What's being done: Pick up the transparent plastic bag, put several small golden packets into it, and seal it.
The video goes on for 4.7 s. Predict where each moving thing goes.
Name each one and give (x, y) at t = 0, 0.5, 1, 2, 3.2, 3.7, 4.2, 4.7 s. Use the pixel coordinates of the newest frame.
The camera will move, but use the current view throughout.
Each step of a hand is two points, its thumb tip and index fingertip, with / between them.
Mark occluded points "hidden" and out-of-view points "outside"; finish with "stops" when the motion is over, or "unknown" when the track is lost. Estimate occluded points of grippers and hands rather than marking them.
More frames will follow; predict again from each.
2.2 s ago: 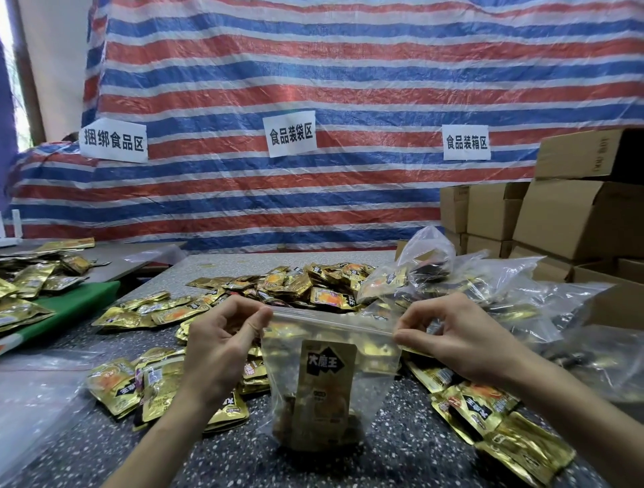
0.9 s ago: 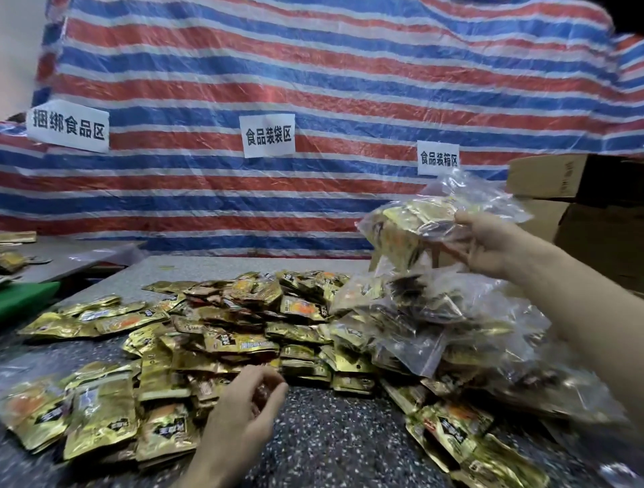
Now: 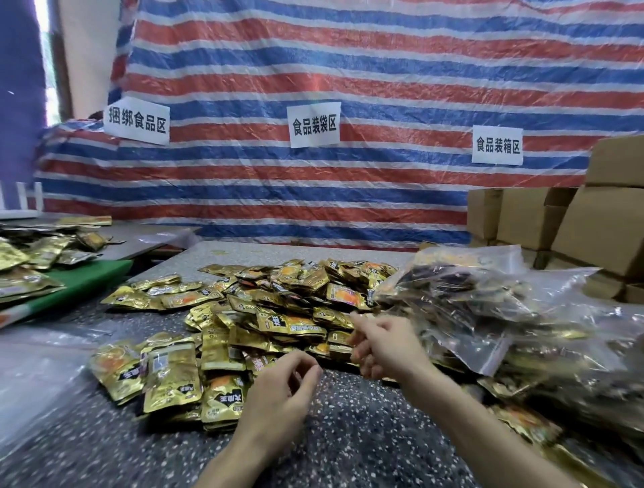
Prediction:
transparent zip bag: hidden hidden outside (293, 335) (325, 419) (306, 380) (284, 393) (277, 386)
left hand: (321, 369)/(323, 377) (202, 337)/(206, 321) (65, 395)/(33, 401) (321, 353)/(339, 335) (333, 372)/(329, 403) (284, 340)/(284, 370) (270, 335)/(280, 370) (264, 332)/(270, 367)
right hand: (354, 312)/(354, 344) (352, 353)/(351, 359) (351, 357)/(349, 363) (374, 319)/(348, 355) (332, 370)/(332, 394) (369, 333)/(384, 375) (286, 341)/(287, 323) (295, 338)/(298, 326)

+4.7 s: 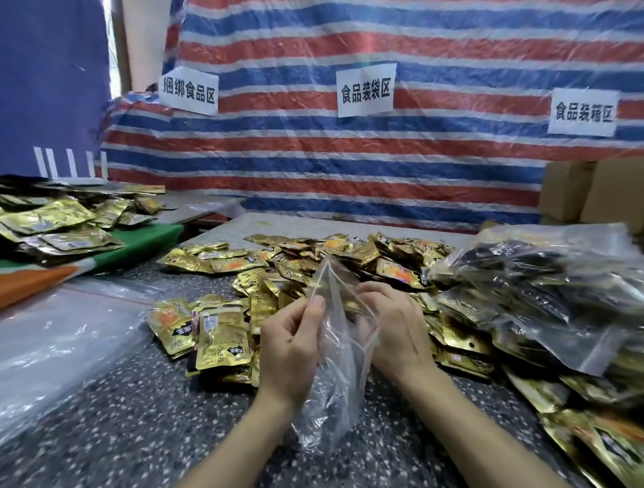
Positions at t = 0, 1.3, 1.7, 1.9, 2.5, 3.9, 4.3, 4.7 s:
transparent zip bag: (335, 357) (335, 381) (376, 349) (378, 344) (366, 353) (350, 398) (350, 385) (352, 373)
bundle of golden packets: (354, 300) (375, 298) (371, 385) (389, 388) (378, 386) (354, 415) (354, 415) (349, 422)
bundle of golden packets: (223, 337) (223, 337) (223, 337) (223, 337) (231, 327) (385, 264) (405, 268) (415, 283)
left hand: (321, 298)/(327, 336) (343, 304)/(349, 333) (350, 293)/(352, 323) (318, 292)/(326, 299) (257, 330)/(228, 309) (352, 304)/(348, 268) (342, 308)/(323, 291) (316, 278)/(306, 269)
right hand: (347, 309)/(350, 298) (365, 305)/(385, 283) (424, 298)/(419, 278) (417, 279)/(433, 268) (428, 293)/(436, 296) (351, 317)/(360, 285) (369, 308)/(382, 285) (394, 294)/(394, 272)

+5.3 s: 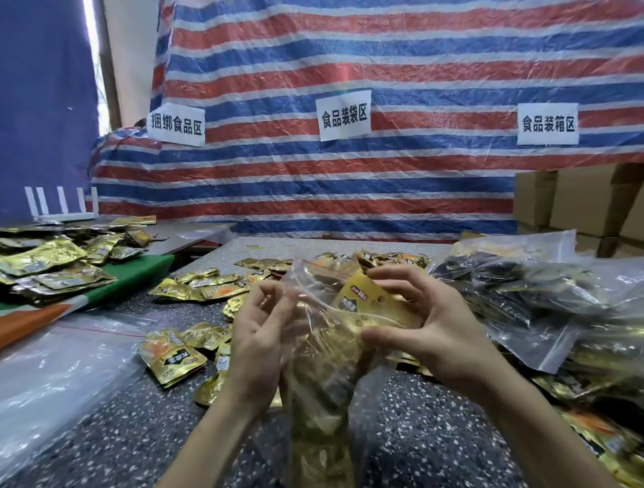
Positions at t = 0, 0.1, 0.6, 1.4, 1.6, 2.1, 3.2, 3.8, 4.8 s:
transparent zip bag: (327, 377) (324, 377) (367, 364) (368, 359) (366, 358) (364, 358) (359, 377) (359, 384) (363, 371)
bundle of golden packets: (322, 448) (320, 456) (398, 445) (400, 428) (401, 428) (400, 427) (393, 425) (391, 427) (403, 428)
bundle of golden packets: (357, 327) (345, 340) (356, 354) (333, 384) (333, 385) (331, 383) (330, 384) stops
left hand: (299, 295)/(302, 301) (291, 292)/(299, 296) (308, 295)/(307, 286) (283, 280)/(298, 283) (285, 280)/(299, 288) (285, 284)/(294, 292) (300, 289)/(313, 288) (306, 296)/(313, 306) (291, 288)/(314, 297)
right hand: (357, 348)/(363, 276) (365, 341)/(378, 303) (418, 276)/(410, 267) (431, 259)/(413, 268) (436, 261)/(417, 267) (439, 271)/(416, 275) (304, 293)/(312, 296) (310, 302)/(318, 303) (354, 284)/(357, 288)

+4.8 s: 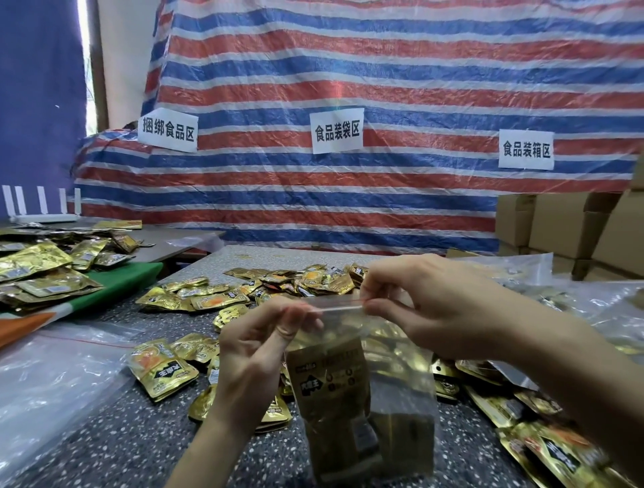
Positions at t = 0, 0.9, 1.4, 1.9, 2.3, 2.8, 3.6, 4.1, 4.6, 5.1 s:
transparent zip bag: (364, 387) (404, 380) (418, 371) (396, 383) (470, 271) (505, 279) (412, 398) stops
bundle of golden packets: (402, 443) (407, 443) (410, 445) (410, 452) (458, 326) hidden hidden hidden hidden hidden
bundle of golden packets: (335, 405) (337, 405) (335, 406) (330, 410) (412, 276) (460, 274) (363, 351) (363, 351) (363, 351) hidden
transparent zip bag: hidden hidden hidden hidden hidden hidden hidden outside (20, 413) (309, 393)
left hand: (295, 305)/(318, 314) (289, 303)/(313, 308) (284, 296)/(304, 304) (293, 303)/(313, 302) (328, 335)/(327, 302) (349, 343)/(350, 324) (290, 327)/(292, 316) (100, 390)/(76, 402) (143, 332)/(150, 328) (371, 403)/(368, 396)
right hand: (356, 302)/(358, 307) (443, 296)/(435, 300) (446, 289)/(433, 299) (375, 416)/(366, 398) (446, 302)/(441, 295) (501, 268)/(518, 273) (348, 382)/(348, 376) (343, 390)/(345, 362) (353, 372)/(349, 373) (369, 353)/(376, 384)

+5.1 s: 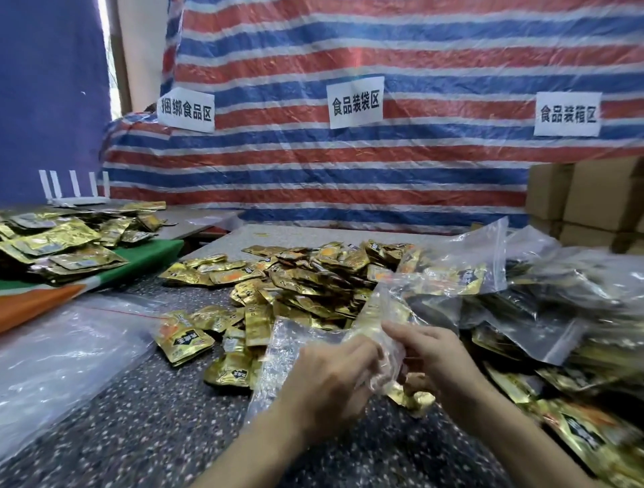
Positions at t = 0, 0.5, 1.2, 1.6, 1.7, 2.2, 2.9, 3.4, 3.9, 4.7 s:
transparent zip bag: (317, 362) (321, 395) (348, 403) (348, 390) (349, 392) (365, 374) (375, 379) (382, 378) (381, 356) (396, 362)
bundle of golden packets: (259, 325) (259, 325) (259, 325) (259, 325) (268, 332) (273, 291) (384, 288) (381, 336) (371, 413) (416, 438)
bundle of golden packets: (278, 373) (278, 373) (278, 373) (278, 373) (278, 373) (278, 373) (278, 373) (278, 373) (278, 373) (272, 360)
left hand: (381, 374)/(377, 367) (353, 333)/(363, 371) (333, 326)/(319, 352) (274, 323)/(284, 309) (264, 347)/(273, 313) (254, 279)/(256, 278) (357, 250)/(357, 276) (350, 326)/(373, 285) (308, 287)/(295, 287) (292, 382)/(257, 350)
right hand: (378, 323)/(386, 355) (359, 363)/(378, 369) (397, 342)/(408, 344) (393, 329)/(402, 331) (388, 328)/(400, 332) (404, 314)/(428, 313) (409, 308)/(419, 317) (414, 299)/(425, 310) (463, 280)/(472, 287) (461, 283)/(464, 283)

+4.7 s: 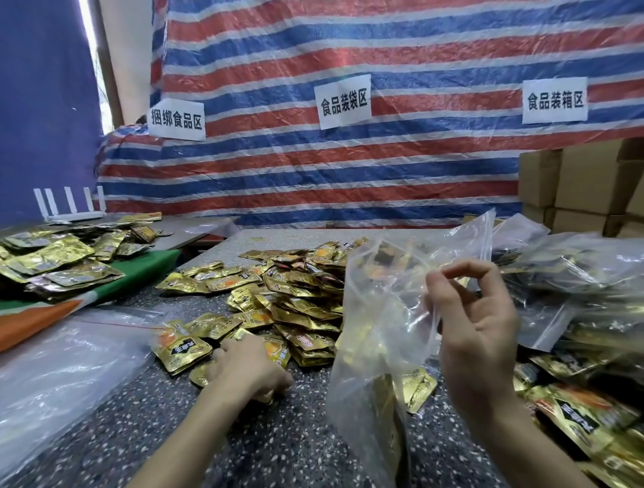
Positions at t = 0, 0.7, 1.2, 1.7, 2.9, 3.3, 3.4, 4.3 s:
transparent zip bag: (380, 357) (362, 361) (361, 370) (358, 382) (364, 363) (358, 358) (356, 360) (357, 353)
bundle of golden packets: (387, 428) (393, 445) (380, 440) (387, 467) (357, 440) (333, 434) (327, 435) (331, 422)
bundle of golden packets: (267, 362) (287, 331) (347, 240) (379, 419) (403, 368) (391, 373) (386, 380) (394, 372)
right hand: (438, 276)/(442, 276) (404, 289)/(411, 293) (423, 287)/(400, 291) (398, 302)/(381, 287) (399, 306)/(413, 301) (427, 304)/(417, 291) (432, 299)/(406, 285) (466, 268)/(431, 279)

